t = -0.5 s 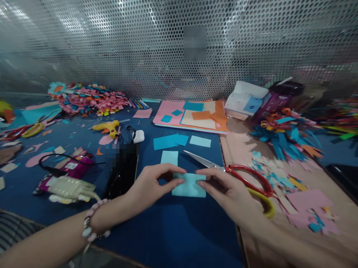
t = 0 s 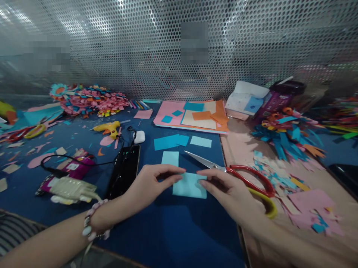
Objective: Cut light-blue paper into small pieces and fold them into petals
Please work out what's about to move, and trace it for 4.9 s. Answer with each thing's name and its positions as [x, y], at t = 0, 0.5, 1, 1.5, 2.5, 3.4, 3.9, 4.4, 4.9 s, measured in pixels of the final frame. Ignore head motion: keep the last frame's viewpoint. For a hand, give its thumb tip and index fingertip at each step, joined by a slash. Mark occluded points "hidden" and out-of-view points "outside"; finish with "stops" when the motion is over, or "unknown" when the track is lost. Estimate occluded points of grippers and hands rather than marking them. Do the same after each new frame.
light-blue paper sheet: [190, 185] [190, 185] [190, 185] [190, 185] [190, 190] [189, 205] [189, 207] [186, 208] [193, 198]
left hand: [182, 176]/[185, 173] [183, 177]/[185, 172] [183, 177]/[185, 172] [183, 176]/[185, 171] [182, 181]/[184, 181] [177, 196]/[177, 192] [177, 197]/[191, 196] [179, 197]/[190, 195] [181, 201]/[191, 199]
right hand: [200, 180]/[196, 175] [200, 181]/[196, 175] [199, 180]/[196, 175] [200, 180]/[196, 175] [199, 180]/[198, 182] [203, 194]/[197, 197] [202, 193]/[196, 196] [200, 203]/[192, 205] [185, 218]/[178, 212]

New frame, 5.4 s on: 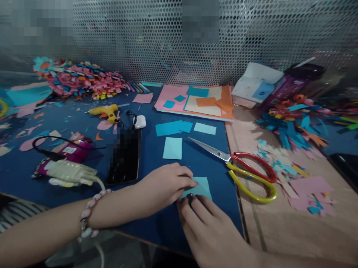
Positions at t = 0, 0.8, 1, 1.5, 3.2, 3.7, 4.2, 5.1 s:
light-blue paper sheet: [197, 188] [194, 191] [195, 191] [194, 190] [192, 164] [186, 155] [197, 174] [195, 181]
red and yellow scissors: [228, 159] [228, 159] [228, 159] [228, 159] [231, 160] [213, 149] [192, 136] [187, 143]
left hand: [186, 188]/[198, 189] [185, 192]/[197, 189] [189, 209]/[201, 187] [194, 213]/[205, 175] [188, 159]/[188, 156] [178, 151]/[181, 145] [199, 174]/[199, 165] [187, 180]/[189, 184]
right hand: [183, 224]/[177, 209] [226, 229]/[205, 207] [240, 227]/[213, 204] [222, 203]/[217, 174] [249, 171]/[247, 165] unknown

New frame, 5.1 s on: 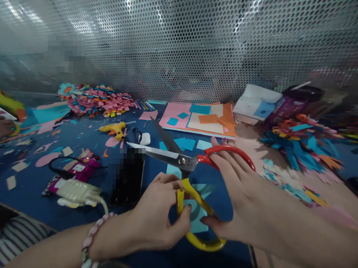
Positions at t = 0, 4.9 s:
light-blue paper sheet: [197, 208] [188, 184]
left hand: [189, 207]/[191, 212] [183, 194]/[191, 163]

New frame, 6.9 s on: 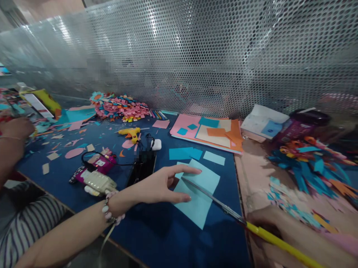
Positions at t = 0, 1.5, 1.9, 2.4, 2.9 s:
light-blue paper sheet: [196, 192] [200, 217] [190, 201] [178, 177] [186, 176]
light-blue paper piece: hidden hidden [205, 201] [226, 142] [217, 138]
left hand: [192, 202]/[199, 174] [197, 226]/[205, 207] [193, 199]/[197, 176] [182, 171]/[191, 159] [189, 172]/[204, 157]

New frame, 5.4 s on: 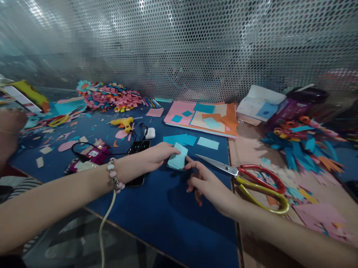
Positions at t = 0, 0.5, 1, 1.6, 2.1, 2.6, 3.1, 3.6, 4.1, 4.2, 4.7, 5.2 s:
light-blue paper sheet: hidden [160, 145] [169, 150] [181, 158] [197, 168] [198, 170] [193, 168] [195, 165] [193, 161] [193, 162] [183, 159] [188, 174]
small light-blue paper square: [176, 167] [175, 160] [177, 157] [182, 160] hidden hidden hidden hidden hidden hidden hidden hidden
right hand: [188, 181]/[186, 170] [177, 168]/[181, 149] [180, 167]/[177, 155] [195, 165]/[193, 147] [203, 180]/[202, 156] [204, 167]/[200, 156] [206, 162]/[196, 158] [207, 160]/[196, 155] [199, 167]/[192, 167] [198, 167]/[194, 174] [194, 178]/[204, 156] [186, 186]/[187, 157]

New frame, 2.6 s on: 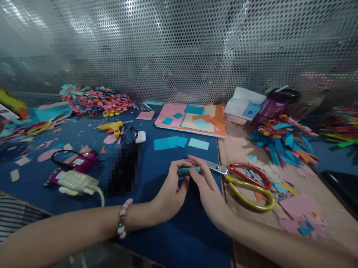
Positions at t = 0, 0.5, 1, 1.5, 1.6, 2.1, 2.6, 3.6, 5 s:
light-blue paper sheet: [187, 171] [182, 170] [185, 167] [182, 163] [182, 164] [172, 161] [177, 176] [180, 187] [178, 186]
left hand: [188, 175]/[190, 166] [187, 168]/[190, 165] [188, 169]/[190, 162] [182, 161]/[183, 153] [185, 161]/[183, 148] [181, 153]/[186, 157] unknown
right hand: [193, 168]/[189, 157] [195, 162]/[186, 159] [196, 161]/[186, 156] [189, 169]/[182, 169] [187, 168]/[184, 176] [184, 179]/[193, 157] [177, 188]/[175, 159] [176, 197]/[179, 168] [174, 194]/[175, 168]

